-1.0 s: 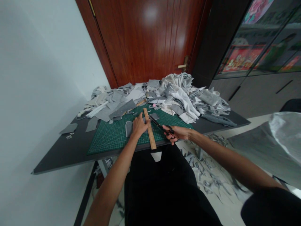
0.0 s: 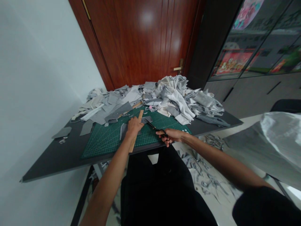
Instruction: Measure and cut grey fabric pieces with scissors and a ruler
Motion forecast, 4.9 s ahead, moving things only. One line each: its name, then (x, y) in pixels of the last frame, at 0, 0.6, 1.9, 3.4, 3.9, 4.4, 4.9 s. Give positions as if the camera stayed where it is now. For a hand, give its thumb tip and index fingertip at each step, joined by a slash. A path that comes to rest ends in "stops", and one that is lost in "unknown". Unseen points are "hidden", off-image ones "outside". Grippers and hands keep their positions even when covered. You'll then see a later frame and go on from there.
wooden ruler: (136, 130) (136, 126) (138, 120) (141, 121) (141, 121) (142, 122) (143, 124)
left hand: (142, 123)/(138, 121) (143, 120)/(140, 120) (138, 110)/(140, 114) (141, 110)/(144, 109) (142, 111)/(144, 109) (142, 111)/(145, 110) (144, 113)/(145, 112)
right hand: (153, 133)/(160, 137) (154, 132)/(160, 137) (163, 131)/(163, 141) (159, 128)/(156, 139) (159, 128)/(156, 138) (158, 129)/(156, 138) (156, 131)/(157, 139)

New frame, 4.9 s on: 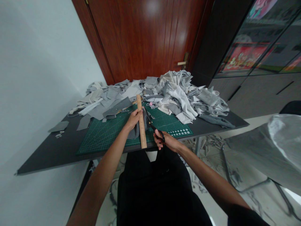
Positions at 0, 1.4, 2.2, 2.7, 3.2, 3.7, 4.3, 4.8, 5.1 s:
black scissors: (153, 127) (153, 129) (153, 127) (152, 127) (152, 127) (152, 127) (152, 127) (159, 110) (162, 110)
grey fabric piece: (139, 127) (139, 127) (140, 128) (140, 128) (141, 129) (144, 127) stops
left hand: (143, 110)/(145, 108) (144, 110)/(145, 107) (146, 112)/(146, 109) (147, 112)/(147, 114) (147, 111)/(149, 112) stops
right hand: (155, 130)/(156, 138) (152, 134)/(157, 139) (155, 128)/(154, 137) (154, 129)/(154, 137) (153, 131)/(156, 138) (152, 131)/(156, 138) (151, 132)/(155, 137) (160, 119)/(160, 118) (164, 118)/(164, 115)

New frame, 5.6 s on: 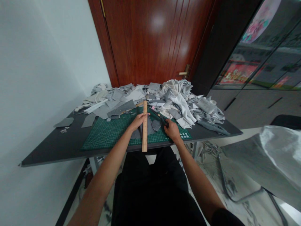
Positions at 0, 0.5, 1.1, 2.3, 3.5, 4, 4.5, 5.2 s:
wooden ruler: (145, 125) (146, 126) (145, 126) (146, 126) (145, 125) (142, 121) (136, 116) (139, 112)
black scissors: (162, 118) (163, 119) (163, 119) (162, 119) (168, 119) stops
left hand: (148, 114)/(150, 114) (149, 115)/(151, 115) (150, 116)/(151, 116) (150, 116)/(151, 116) (148, 114)/(151, 114) (142, 110)/(144, 110) (131, 107)/(128, 107) (135, 111)/(132, 109)
right hand: (165, 126)/(163, 121) (168, 128)/(166, 124) (169, 128)/(166, 126) (169, 128)/(165, 128) (149, 124)/(148, 119) (161, 118)/(158, 121) (159, 122)/(158, 116) (156, 126)/(154, 121)

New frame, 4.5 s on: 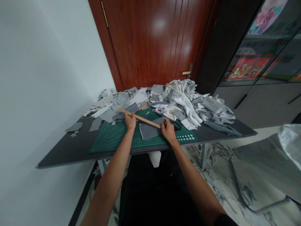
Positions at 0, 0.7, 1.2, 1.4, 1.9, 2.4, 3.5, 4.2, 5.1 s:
left hand: (134, 110)/(132, 110) (139, 113)/(136, 112) (139, 114)/(142, 115) (142, 114)/(144, 118) (147, 122)/(148, 124) (148, 121)/(149, 120) (146, 122)/(150, 117) (149, 125)/(154, 124) (145, 126)/(149, 126)
right hand: (163, 124)/(162, 118) (160, 128)/(158, 123) (159, 128)/(156, 125) (158, 128)/(156, 126) (159, 126)/(161, 121) (159, 124)/(161, 122) (161, 126)/(158, 125) (161, 122)/(159, 124) (154, 127)/(157, 130)

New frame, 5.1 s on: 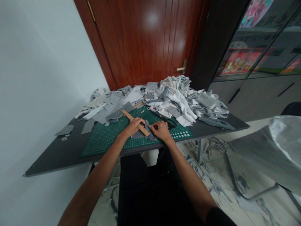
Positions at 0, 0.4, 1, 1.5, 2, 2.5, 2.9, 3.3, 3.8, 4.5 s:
left hand: (140, 126)/(144, 125) (143, 127)/(145, 128) (140, 128)/(147, 127) (140, 128)/(148, 127) (140, 127)/(146, 127) (138, 127)/(143, 127) (136, 127)/(142, 126) (140, 123)/(142, 124) (144, 129)/(144, 125) (146, 136)/(144, 130)
right hand: (149, 126)/(152, 129) (149, 127)/(148, 128) (151, 126)/(148, 128) (159, 121)/(156, 118) (157, 124)/(156, 119) (153, 128)/(148, 121) (156, 130)/(149, 123) (160, 125)/(160, 117) (156, 128)/(155, 121) (154, 131)/(152, 128)

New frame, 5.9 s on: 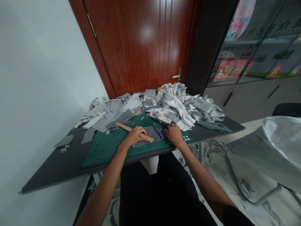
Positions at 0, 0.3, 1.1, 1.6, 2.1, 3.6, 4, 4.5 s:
wooden ruler: (135, 132) (135, 132) (135, 131) (134, 135) (130, 138) stops
left hand: (148, 141)/(146, 136) (147, 138)/(145, 135) (145, 132)/(148, 128) (149, 135)/(151, 133) (145, 137)/(148, 133) (140, 136)/(142, 134) stops
right hand: (165, 130)/(167, 129) (168, 130)/(167, 129) (167, 128)/(165, 126) (161, 135)/(158, 134) (162, 131)/(161, 131) (158, 130)/(157, 129) (156, 117)/(155, 116) (151, 112)/(152, 112)

